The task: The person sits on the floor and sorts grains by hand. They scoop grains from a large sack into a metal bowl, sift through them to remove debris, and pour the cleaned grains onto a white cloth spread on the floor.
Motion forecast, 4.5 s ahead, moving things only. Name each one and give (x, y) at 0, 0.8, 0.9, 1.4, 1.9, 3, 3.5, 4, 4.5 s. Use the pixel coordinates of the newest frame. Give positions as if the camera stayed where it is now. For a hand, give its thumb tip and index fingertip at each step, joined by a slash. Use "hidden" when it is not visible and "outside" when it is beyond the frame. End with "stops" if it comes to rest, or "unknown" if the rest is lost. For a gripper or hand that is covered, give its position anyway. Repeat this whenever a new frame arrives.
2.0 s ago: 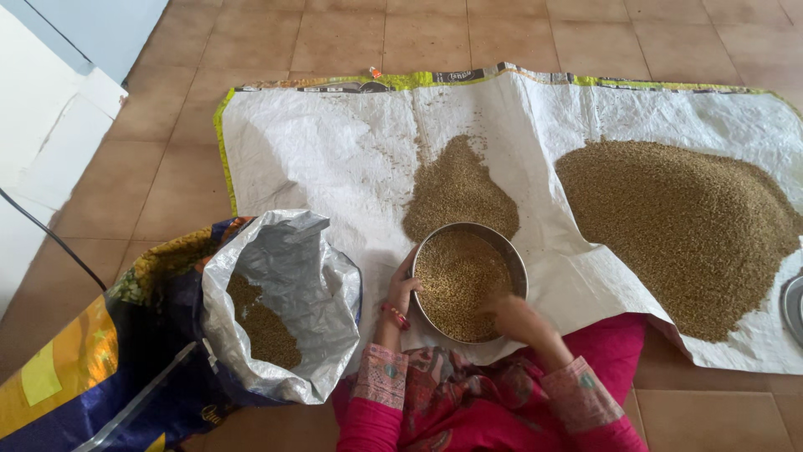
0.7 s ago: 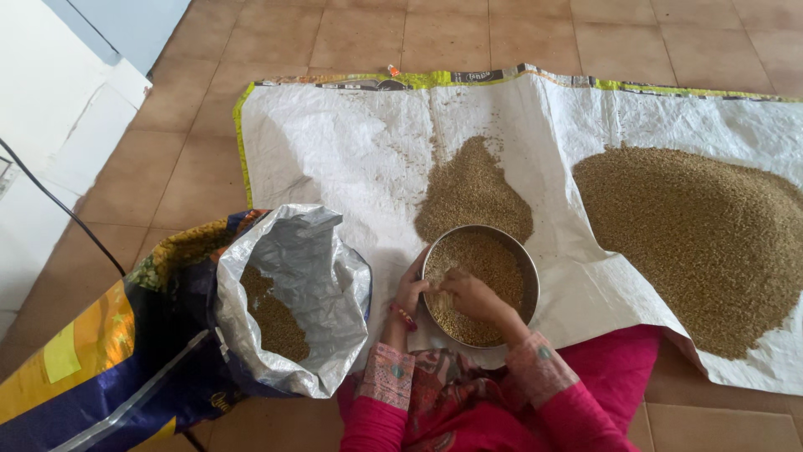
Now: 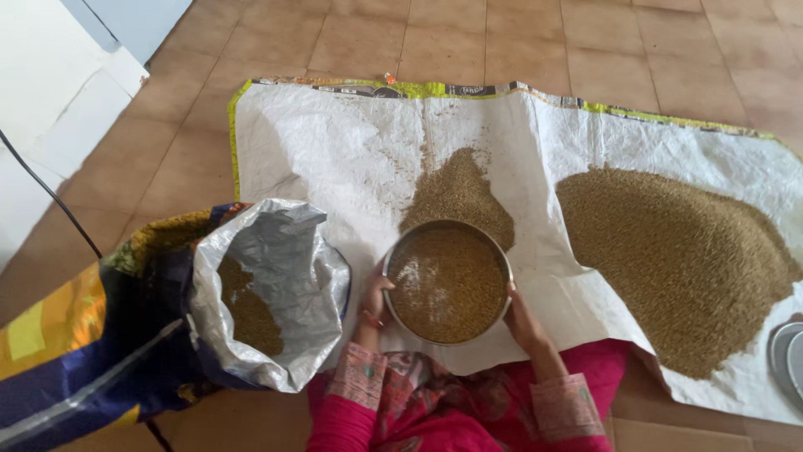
round metal sieve with grain: (447, 281) (485, 263) (452, 258) (462, 264) (490, 272) (461, 266) (488, 267) (492, 269) (461, 262)
left hand: (390, 283)/(397, 246) (415, 260)/(415, 245) (391, 247)/(397, 232) (399, 259)/(405, 250) (412, 280)/(425, 265) (392, 252)/(406, 253) (401, 268)/(416, 260) (410, 276)/(422, 264) (393, 259)/(402, 249)
right hand: (511, 284)/(498, 274) (561, 262)/(526, 249) (540, 271)/(507, 257) (551, 269)/(518, 256) (557, 268)/(526, 259) (554, 266)/(515, 256) (564, 262)/(523, 254) (564, 265)/(526, 261) (546, 263)/(507, 258)

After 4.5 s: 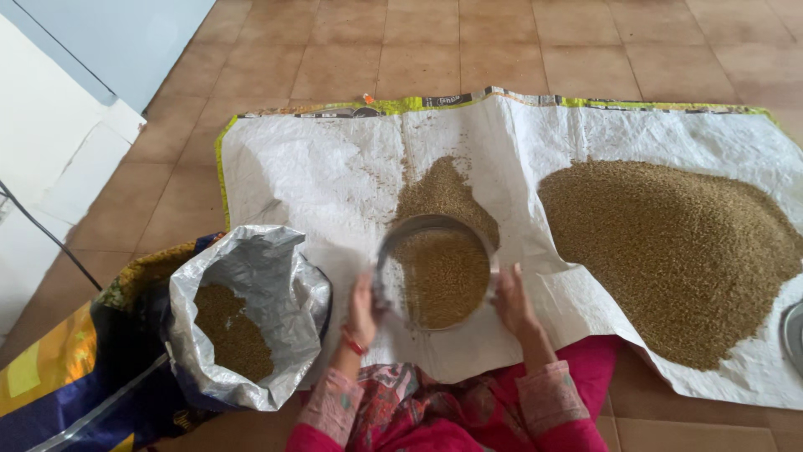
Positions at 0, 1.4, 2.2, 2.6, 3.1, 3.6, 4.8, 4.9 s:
round metal sieve with grain: (435, 272) (436, 302) (434, 316) stops
left hand: (366, 275)/(378, 265) (382, 303)/(373, 280) (406, 286)/(407, 279) (405, 293)/(404, 285) (409, 295)/(407, 289) (417, 296)/(417, 297) (419, 289)/(412, 287) (418, 287)/(413, 287)
right hand: (518, 266)/(483, 265) (492, 308)/(486, 284) (484, 313)/(479, 288) stops

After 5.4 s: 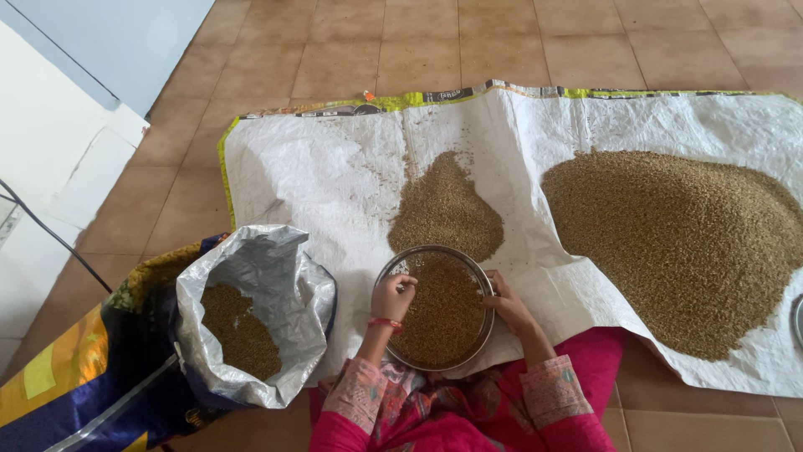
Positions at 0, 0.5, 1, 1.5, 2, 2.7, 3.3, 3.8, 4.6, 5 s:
left hand: (411, 286)/(413, 282) (420, 274)/(416, 274) (417, 272)/(419, 275) (419, 287)/(416, 288) (413, 245)/(413, 247) (422, 319)/(418, 315) (418, 328)/(416, 326) (420, 333)/(417, 326) (419, 319)/(422, 315) (420, 314)/(419, 303)

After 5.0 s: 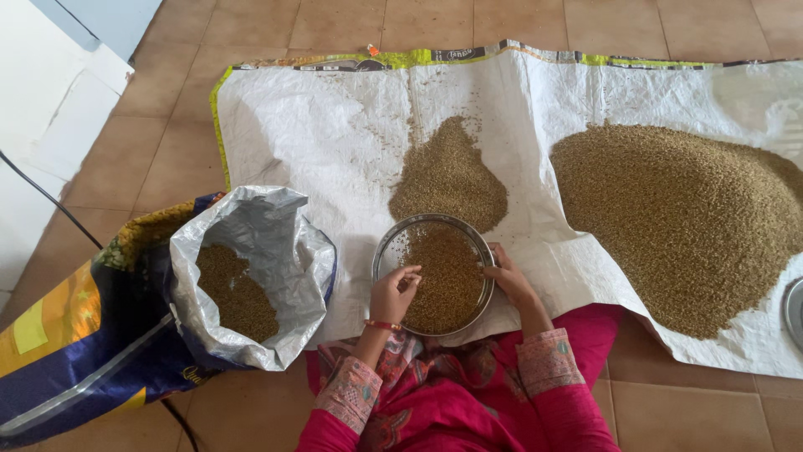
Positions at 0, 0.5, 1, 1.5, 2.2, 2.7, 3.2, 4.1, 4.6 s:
left hand: (418, 279)/(418, 268) (422, 283)/(422, 279) (399, 193)/(386, 162) (434, 258)/(429, 252) (425, 255)/(420, 256) (428, 219)/(427, 210) (445, 255)/(441, 247) (433, 248)/(424, 257) (431, 254)/(427, 257)

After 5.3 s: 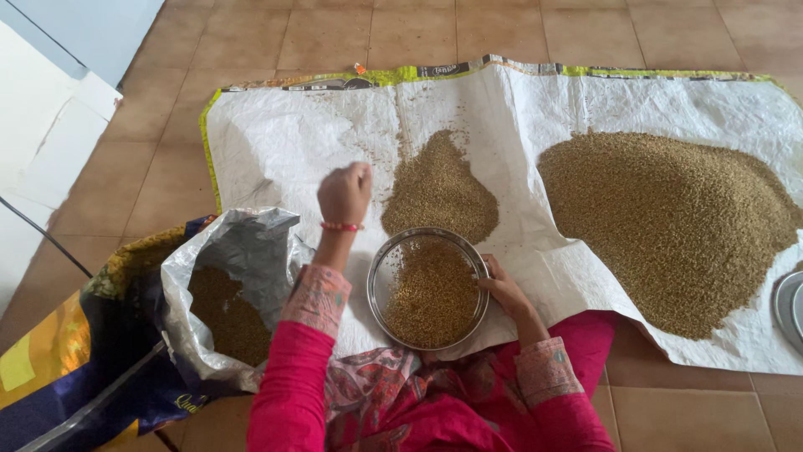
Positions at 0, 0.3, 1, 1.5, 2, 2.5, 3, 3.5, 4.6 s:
left hand: (374, 169)/(372, 172) (432, 281)/(427, 277) (419, 274)/(425, 273) (457, 303)/(445, 266) (467, 291)/(455, 254) (427, 283)/(433, 275) (416, 251)/(420, 244) (426, 259)/(428, 248) (403, 265)/(409, 253)

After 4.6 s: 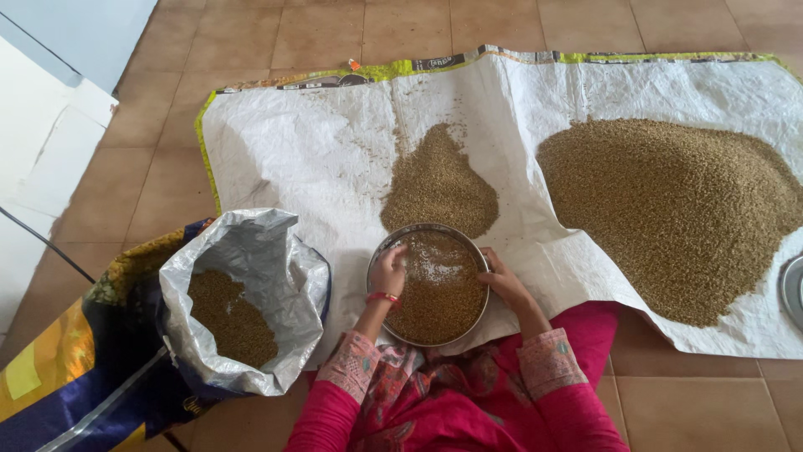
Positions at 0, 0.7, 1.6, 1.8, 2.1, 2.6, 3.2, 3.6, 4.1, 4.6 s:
left hand: (402, 261)/(408, 249) (409, 266)/(418, 257) (413, 266)/(418, 249) (400, 254)/(405, 238) (434, 277)/(444, 264) (421, 245)/(425, 229) (432, 249)/(438, 236) (442, 256)/(439, 239) (409, 274)/(419, 266) (400, 290)/(408, 291)

